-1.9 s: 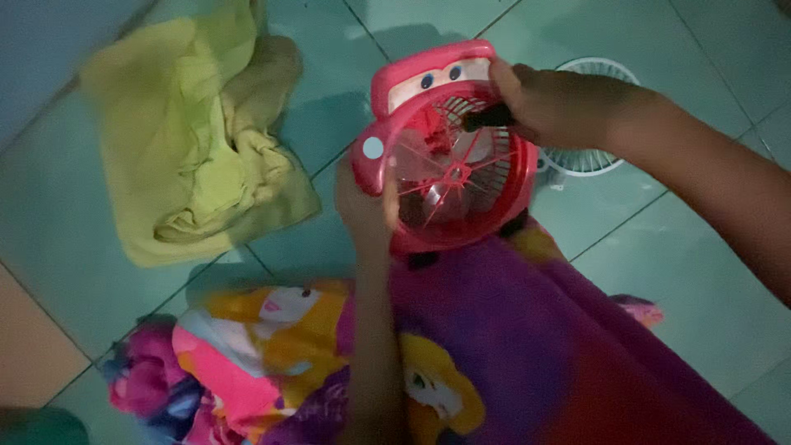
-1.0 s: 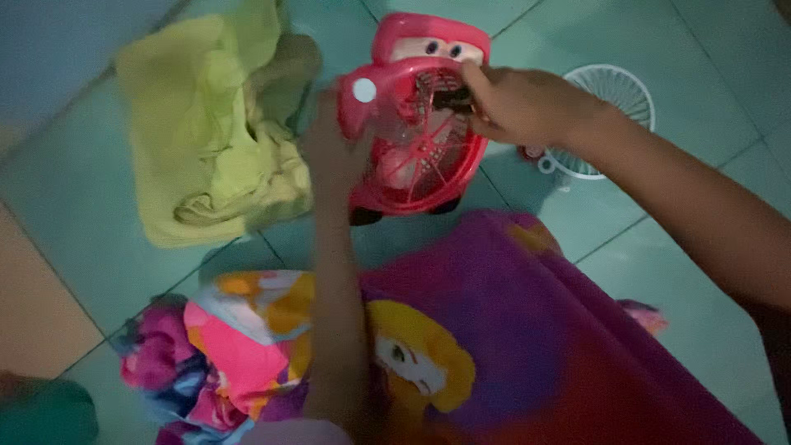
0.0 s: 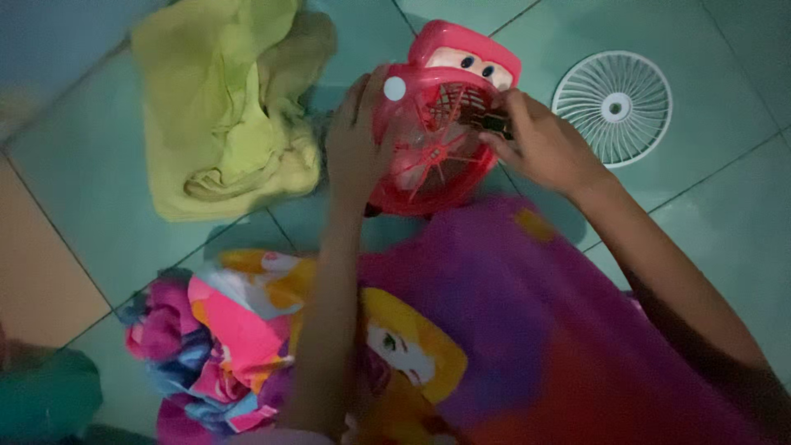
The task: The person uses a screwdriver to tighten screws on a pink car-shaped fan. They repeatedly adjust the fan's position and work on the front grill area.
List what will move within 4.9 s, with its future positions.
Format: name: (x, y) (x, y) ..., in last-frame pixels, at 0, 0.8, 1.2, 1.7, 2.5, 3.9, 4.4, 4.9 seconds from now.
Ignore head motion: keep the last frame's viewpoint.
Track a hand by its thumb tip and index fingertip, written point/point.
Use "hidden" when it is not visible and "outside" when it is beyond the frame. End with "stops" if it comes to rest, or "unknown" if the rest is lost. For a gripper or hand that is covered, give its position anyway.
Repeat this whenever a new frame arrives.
black and yellow screwdriver: (487, 120) (477, 136) (484, 138) (482, 134) (490, 127) (483, 140) (489, 125) (487, 127)
right hand: (488, 141)/(508, 108) (487, 134)/(487, 161) (484, 159)/(509, 134) (491, 158)/(504, 129) (490, 142)/(500, 151) (494, 163)/(508, 139) (496, 123)/(512, 138) (489, 135)/(505, 131)

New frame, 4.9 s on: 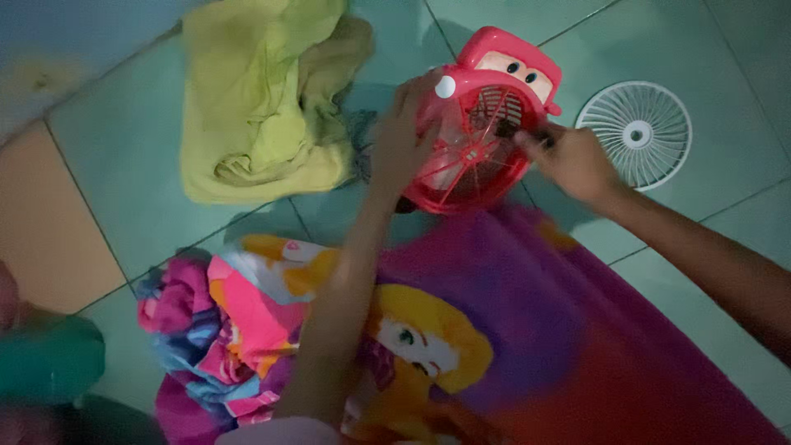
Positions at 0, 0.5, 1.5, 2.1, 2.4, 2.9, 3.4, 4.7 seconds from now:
black and yellow screwdriver: (517, 132) (562, 151) (650, 223) (659, 224) (653, 209) (640, 204) (639, 194) (642, 194)
left hand: (436, 120)/(431, 73) (431, 105)/(416, 64) (521, 164)/(520, 132) (567, 189)/(588, 148) (558, 180)/(568, 156) stops
right hand: (519, 139)/(532, 138) (573, 155)/(568, 178) (638, 226)/(639, 217) (651, 230)/(665, 220) (643, 217)/(658, 204) (633, 210)/(646, 196) stops

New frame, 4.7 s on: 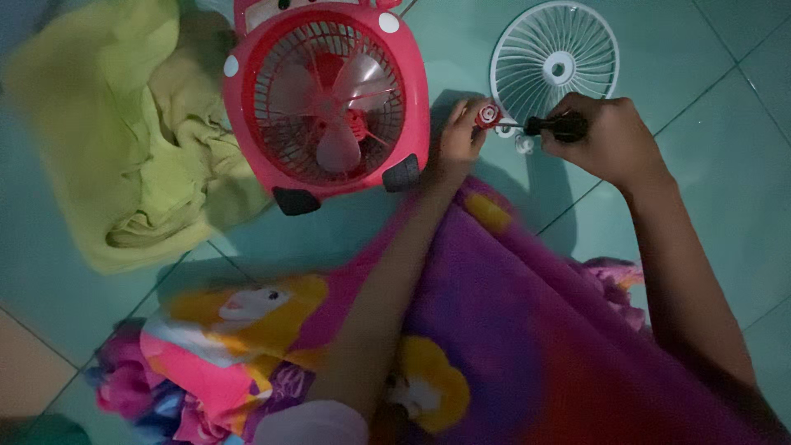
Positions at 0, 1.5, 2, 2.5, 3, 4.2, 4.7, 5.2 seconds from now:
pink car-shaped fan: (326, 94) (326, 94) (326, 94) (326, 94) (326, 94) (337, 94) (356, 99) (358, 102)
black and yellow screwdriver: (551, 126) (582, 149) (560, 159) (553, 159) (548, 150) (515, 128) (471, 90) (392, 103)
small metal screw: hidden (479, 127) (462, 127) (454, 119) (460, 87) (409, 82) (361, 81) hidden
left hand: (484, 131)/(485, 100) (469, 135)/(480, 120) (446, 128)/(458, 120) (446, 129)/(456, 114) (452, 93)/(463, 83) (252, 79)/(242, 71) (295, 112)/(256, 97) (302, 130)/(261, 115)
right hand: (545, 139)/(555, 122) (599, 151)/(596, 142) (581, 159)/(577, 154) (571, 161)/(568, 152) (566, 153)/(567, 145) (546, 139)/(536, 117) (492, 90)/(504, 84) (381, 114)/(390, 84)

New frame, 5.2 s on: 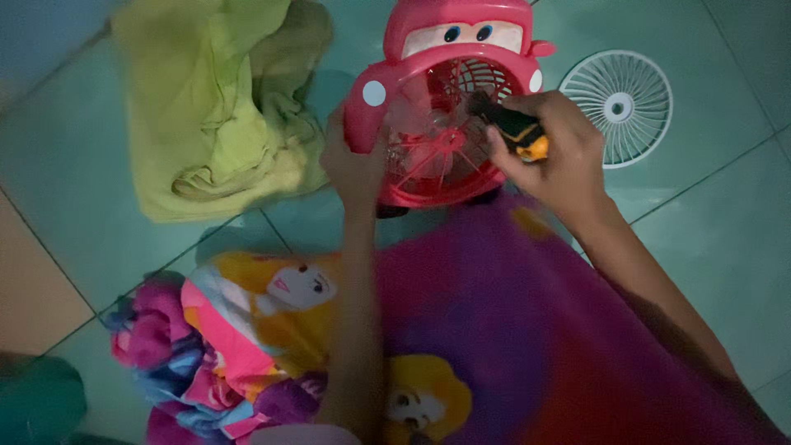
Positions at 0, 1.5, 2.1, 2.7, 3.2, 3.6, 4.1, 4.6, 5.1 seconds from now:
pink car-shaped fan: (445, 109) (444, 109) (444, 109) (446, 109) (447, 108) (445, 106) (447, 107) (440, 108) (457, 122)
black and yellow screwdriver: (507, 124) (471, 109) (467, 109) (469, 107) (468, 106) (476, 86) (475, 81) (470, 58) (435, 64)
left hand: (384, 125)/(347, 102) (386, 125)/(346, 101) (387, 124)/(347, 101) (390, 123)/(348, 101) (391, 122)/(353, 100) (392, 123)/(350, 100) (393, 119)/(352, 97) (390, 111)/(348, 94) (392, 119)/(377, 118)
right hand: (491, 131)/(512, 105) (459, 119)/(475, 90) (456, 121)/(473, 95) (457, 114)/(474, 91) (453, 114)/(473, 90) (459, 90)/(481, 71) (461, 87)/(480, 68) (454, 76)/(461, 41) (440, 76)/(416, 47)

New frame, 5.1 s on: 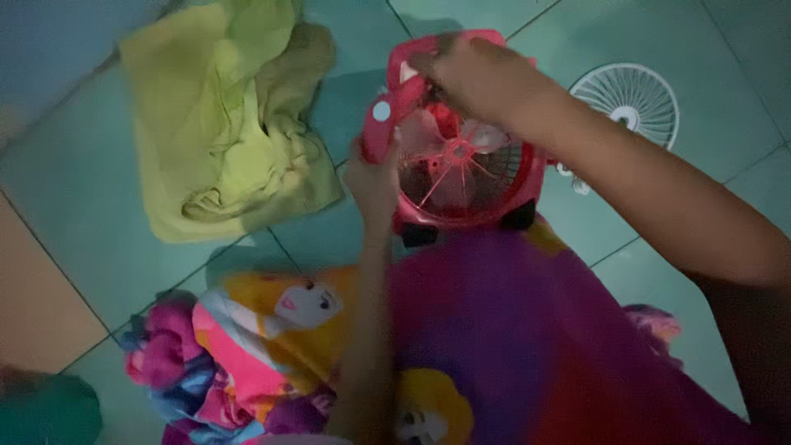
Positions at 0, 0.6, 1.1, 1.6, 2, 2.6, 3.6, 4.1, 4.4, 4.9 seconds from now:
black and yellow screwdriver: (435, 84) hidden hidden hidden hidden hidden hidden hidden (434, 96) (435, 105)
left hand: (395, 137)/(379, 136) (401, 142)/(341, 127) (396, 136)/(364, 121) (398, 140)/(371, 122) (394, 141)/(363, 124) (399, 144)/(373, 132) (398, 143)/(342, 131) (394, 143)/(369, 126) stops
right hand: (440, 96)/(416, 69) (448, 105)/(422, 40) (434, 117)/(420, 46) (437, 98)/(454, 86) (448, 96)/(437, 60) (458, 116)/(429, 44) (433, 124)/(443, 104) (425, 102)/(425, 55) (452, 88)/(452, 91) (445, 104)/(431, 77)

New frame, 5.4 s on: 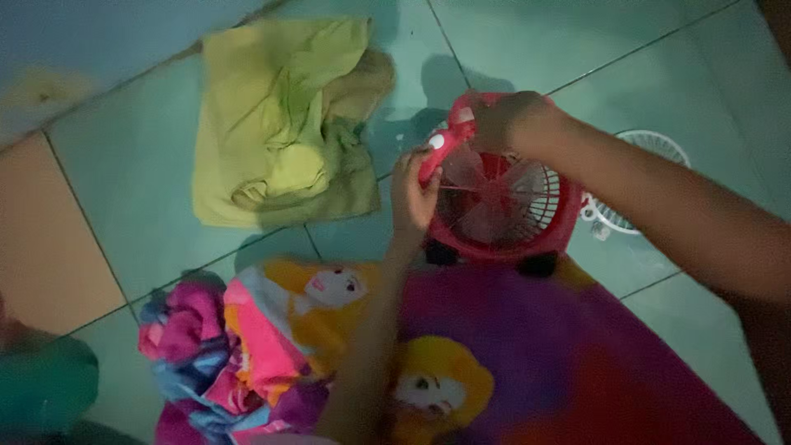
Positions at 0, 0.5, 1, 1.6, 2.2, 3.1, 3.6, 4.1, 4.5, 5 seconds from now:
pink car-shaped fan: (503, 183) (489, 189) (499, 199) (496, 202) (491, 197) (494, 199) (497, 199) (496, 199) (504, 195) (496, 191)
left hand: (438, 167)/(429, 148) (429, 188)/(430, 179) (446, 195)/(431, 166) (483, 165)/(458, 126) (503, 164)/(473, 132) (493, 166)/(491, 148) (474, 159)/(468, 114) (465, 153)/(459, 122) (465, 152)/(459, 119) (458, 151)/(457, 107)
right hand: (487, 148)/(485, 113) (474, 153)/(480, 143) (490, 147)/(492, 144) (493, 159)/(463, 136) (482, 156)/(498, 124) (521, 156)/(506, 133) (492, 151)/(514, 151) (507, 168)/(498, 142) (489, 156)/(511, 156) (502, 201)/(490, 142)

